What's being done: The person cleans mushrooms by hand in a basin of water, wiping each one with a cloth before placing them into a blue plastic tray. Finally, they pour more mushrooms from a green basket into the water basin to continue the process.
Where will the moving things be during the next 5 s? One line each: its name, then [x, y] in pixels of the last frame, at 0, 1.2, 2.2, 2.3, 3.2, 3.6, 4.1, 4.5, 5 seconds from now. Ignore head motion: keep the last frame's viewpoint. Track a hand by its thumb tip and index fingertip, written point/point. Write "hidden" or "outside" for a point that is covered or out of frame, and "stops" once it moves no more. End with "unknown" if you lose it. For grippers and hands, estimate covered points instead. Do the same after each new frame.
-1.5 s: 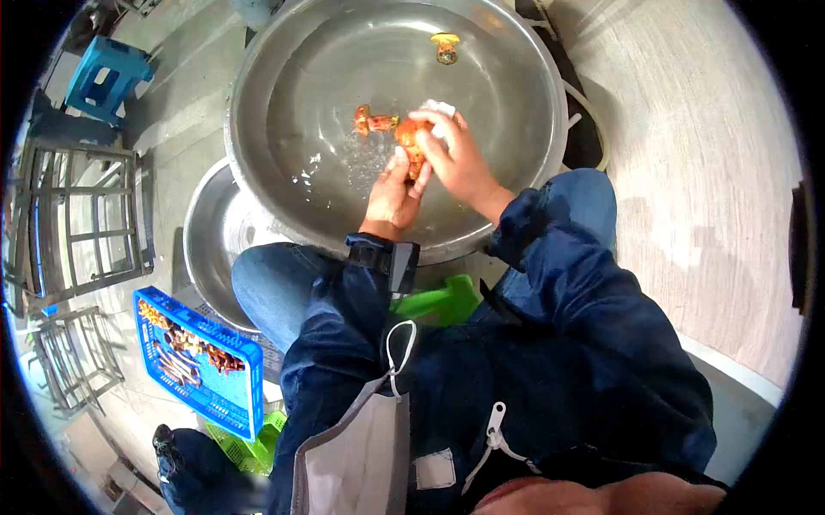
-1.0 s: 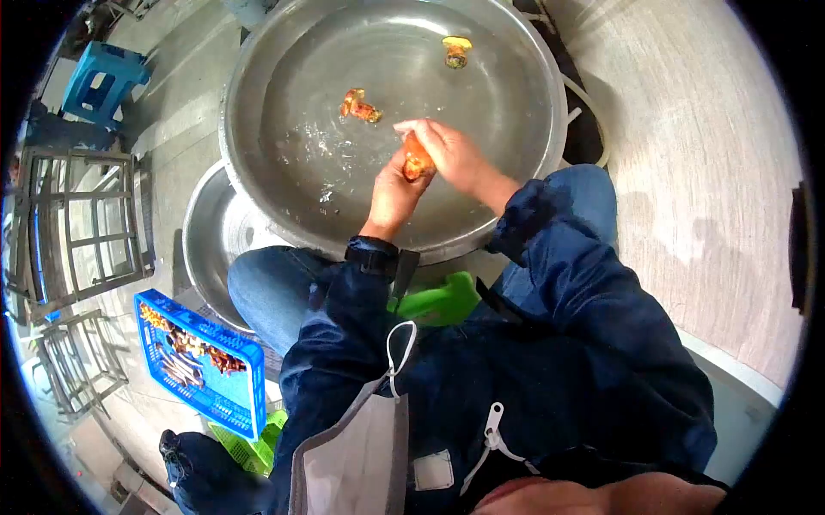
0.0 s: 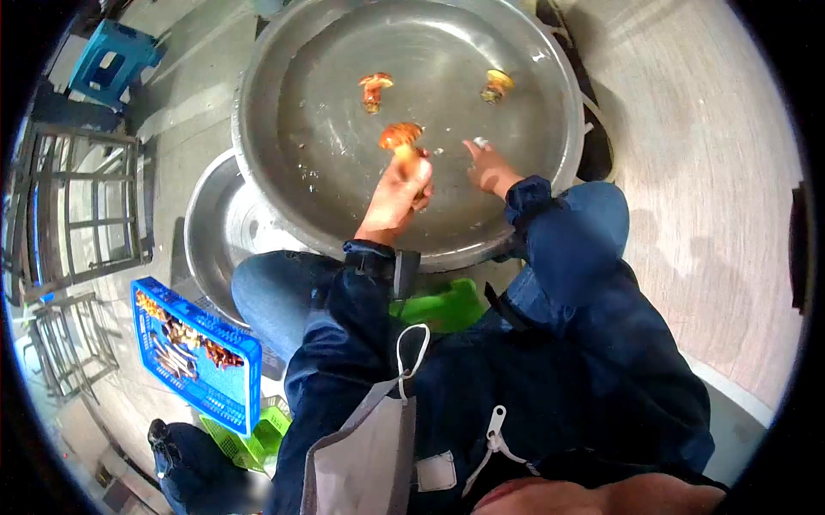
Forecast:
large orange-capped mushroom: [404, 144] [416, 141] [422, 152] [411, 141] [418, 155] [343, 136] [248, 278] [264, 256] [264, 256]
yellow-capped mushroom: [496, 86] [496, 86] [496, 86] [496, 86] [496, 86] [496, 86] [496, 86] [496, 86] [398, 170]
small white cloth: [481, 144] [435, 168] [440, 143] [429, 168] [439, 160] [449, 151] [463, 153] [467, 146] [462, 137]
left hand: [424, 161]/[430, 158] [404, 154]/[425, 161] [410, 150]/[429, 150] [404, 150]/[423, 147] [393, 146]/[426, 148] [312, 129]/[354, 124] [253, 272]/[261, 272] [202, 252]/[195, 239] [388, 184]/[386, 159]
right hand: [468, 172]/[468, 149] [432, 169]/[430, 158] [436, 146]/[434, 141] [427, 170]/[426, 160] [434, 163]/[431, 156] [445, 153]/[443, 141] [453, 154]/[456, 148] [462, 150]/[461, 139] [461, 149]/[457, 139]

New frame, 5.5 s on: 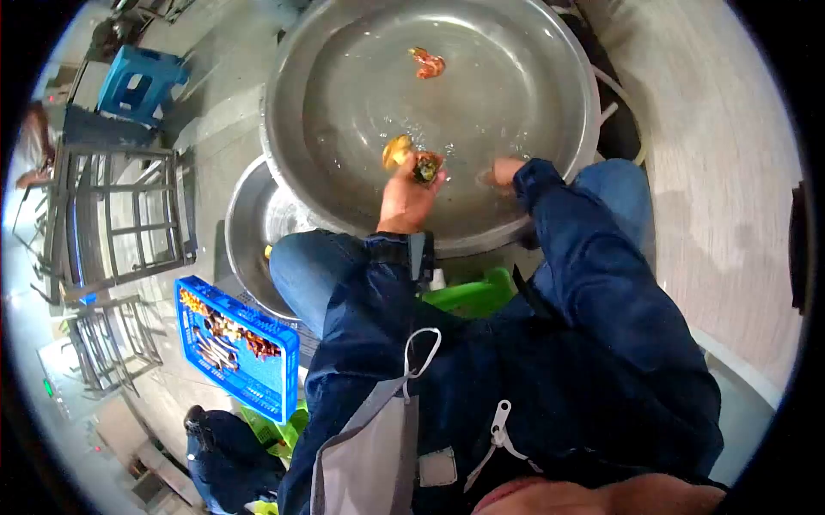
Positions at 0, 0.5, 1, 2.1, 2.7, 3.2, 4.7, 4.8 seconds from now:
yellow-capped mushroom: [411, 158] [425, 165] [434, 160] [405, 163] [415, 164] [408, 154] [403, 154] [397, 154]
small white cloth: [487, 178] [449, 152] [464, 138] [438, 153] [464, 130] [426, 154] [451, 141] [484, 130]
left hand: [407, 154]/[422, 151] [430, 156]/[445, 149] [437, 153]/[445, 146] [420, 151]/[426, 141] [425, 157]/[425, 146] [389, 147]/[431, 148] [380, 149]/[416, 141] [379, 150]/[409, 144]
right hand: [486, 179]/[488, 175] [449, 149]/[452, 141] [463, 132]/[462, 134] [438, 157]/[432, 148] [461, 132]/[464, 116] [424, 163]/[419, 152] [447, 141]/[450, 128] [479, 129]/[482, 122]

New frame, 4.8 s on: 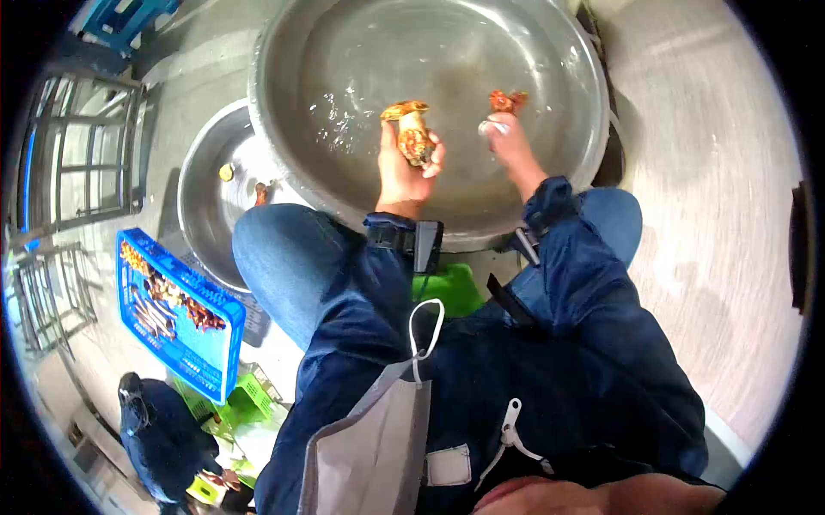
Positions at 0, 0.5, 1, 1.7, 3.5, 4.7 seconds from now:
small white cloth: [491, 127] hidden hidden [454, 129] hidden hidden
left hand: [386, 121]/[423, 123] [409, 124]/[424, 126] [430, 133]/[449, 127] [399, 129]/[422, 124] [445, 138]/[443, 128] [459, 162]/[456, 147]
right hand: [487, 125]/[490, 119] [418, 158]/[422, 149] [449, 145]/[445, 133] [449, 107]/[444, 120] [435, 129]/[427, 117] [447, 148]/[437, 130]

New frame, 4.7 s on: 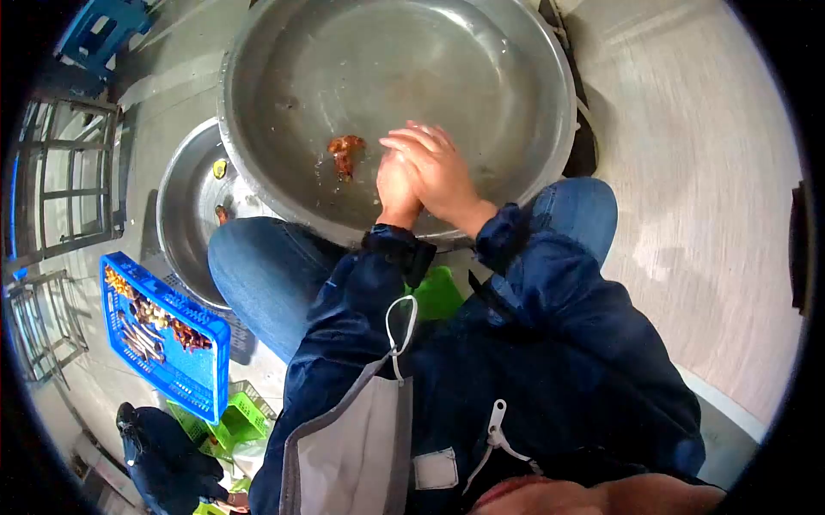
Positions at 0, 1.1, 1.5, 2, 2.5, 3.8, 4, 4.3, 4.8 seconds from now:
yellow-capped mushroom: hidden [396, 134] [414, 145] [418, 153] [416, 154] [426, 150] [410, 139] [403, 139] [386, 135]
small white cloth: hidden [459, 151] [459, 141] [459, 120] [449, 120] [426, 128] [437, 150] [414, 108] [464, 112]
left hand: [425, 162]/[421, 149] [411, 142]/[395, 130] [430, 150]/[422, 130] [439, 151]/[426, 134] [431, 149]/[421, 134] [412, 145]/[414, 129] [413, 141]/[407, 126] [427, 140]/[413, 124] [395, 129]/[398, 129]
right hand: [409, 149]/[399, 132] [454, 125]/[450, 124] [418, 109]/[409, 107] [442, 130]/[436, 127] [437, 137]/[428, 131] [427, 120]/[417, 123] [428, 117]/[410, 121] [420, 114]/[405, 92] [458, 113]/[457, 98]

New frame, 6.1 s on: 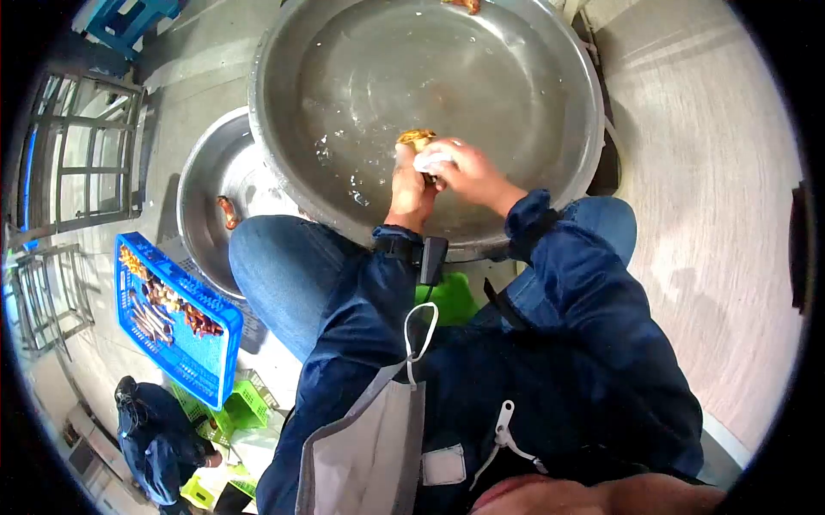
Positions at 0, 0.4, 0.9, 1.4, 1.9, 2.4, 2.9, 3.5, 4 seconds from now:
yellow-capped mushroom: [416, 143] [406, 63] [250, 243] hidden hidden hidden hidden hidden hidden
small reddish-brown mushroom: [464, 5] [464, 5] [464, 5] [464, 5] [464, 5] [549, 85] [439, 141] [438, 150] [446, 156]
small white cloth: [432, 161] [459, 175] [458, 172] [514, 128] [507, 137] [499, 148] [489, 162] [445, 161] [451, 153]
left hand: [396, 144]/[428, 144] [406, 81]/[370, 74] [260, 240]/[261, 241] [189, 153]/[196, 143] [505, 55]/[493, 45] [525, 96]/[522, 91] [404, 143]/[425, 138] [421, 155]/[433, 140] [420, 158]/[432, 143]
right hand: [438, 162]/[428, 153] [461, 179]/[455, 168] [460, 175]/[455, 165] [518, 134]/[512, 121] [534, 171]/[529, 168] [544, 162]/[540, 158] [489, 171]/[479, 154] [450, 170]/[440, 156] [448, 169]/[441, 158]

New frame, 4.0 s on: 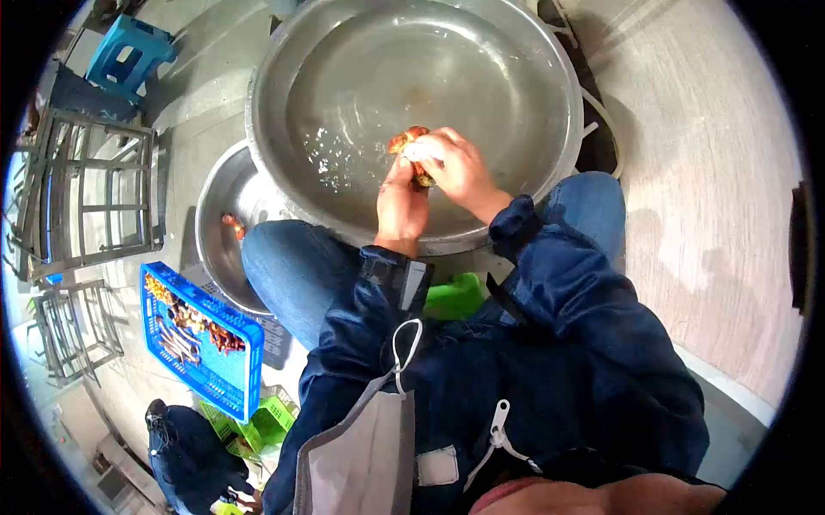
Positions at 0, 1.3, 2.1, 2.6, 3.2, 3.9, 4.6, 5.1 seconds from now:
small reddish-brown mushroom: [412, 152] [408, 145] [406, 166] [406, 165] [439, 181] [421, 152] [432, 154] [435, 160]
small white cloth: [420, 149] [446, 154] [435, 138] [436, 149] [438, 148] [442, 144] [447, 139] [439, 140]
left hand: [398, 160]/[408, 145] [403, 150]/[417, 134] [391, 148]/[421, 145] [404, 161]/[410, 151] [430, 159]/[443, 148] [438, 161]/[430, 146] [437, 166]/[434, 145] [435, 168]/[436, 156]
right hand: [420, 164]/[412, 156] [442, 146]/[445, 143] [441, 143]/[422, 132] [435, 151]/[431, 153] [439, 139]/[436, 134] [439, 130]/[432, 135] [443, 127]/[438, 130] [436, 135]/[440, 139]

